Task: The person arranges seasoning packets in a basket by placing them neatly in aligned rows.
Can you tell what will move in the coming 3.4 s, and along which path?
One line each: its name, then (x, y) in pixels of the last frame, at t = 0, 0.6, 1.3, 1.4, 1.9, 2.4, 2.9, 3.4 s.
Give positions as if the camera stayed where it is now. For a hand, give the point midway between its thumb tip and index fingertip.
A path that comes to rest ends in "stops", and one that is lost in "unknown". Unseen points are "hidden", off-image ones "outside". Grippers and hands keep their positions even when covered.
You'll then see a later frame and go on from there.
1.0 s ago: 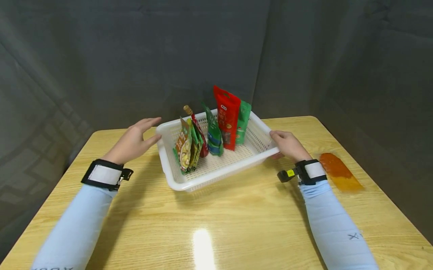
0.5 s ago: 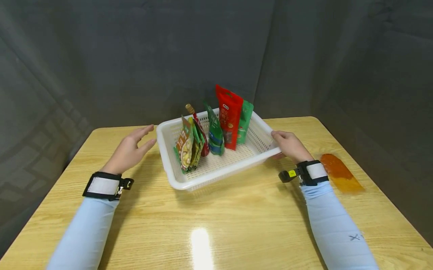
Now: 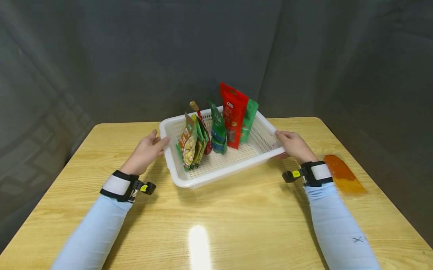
clear packet of orange seasoning: (345, 174) (345, 174) (337, 174) (337, 175) (333, 173) (328, 166) (329, 155) hidden
left hand: (163, 132) (174, 139) stops
right hand: (278, 132) (296, 133) (355, 175) (357, 183) (355, 191) (356, 174) (356, 146) unknown

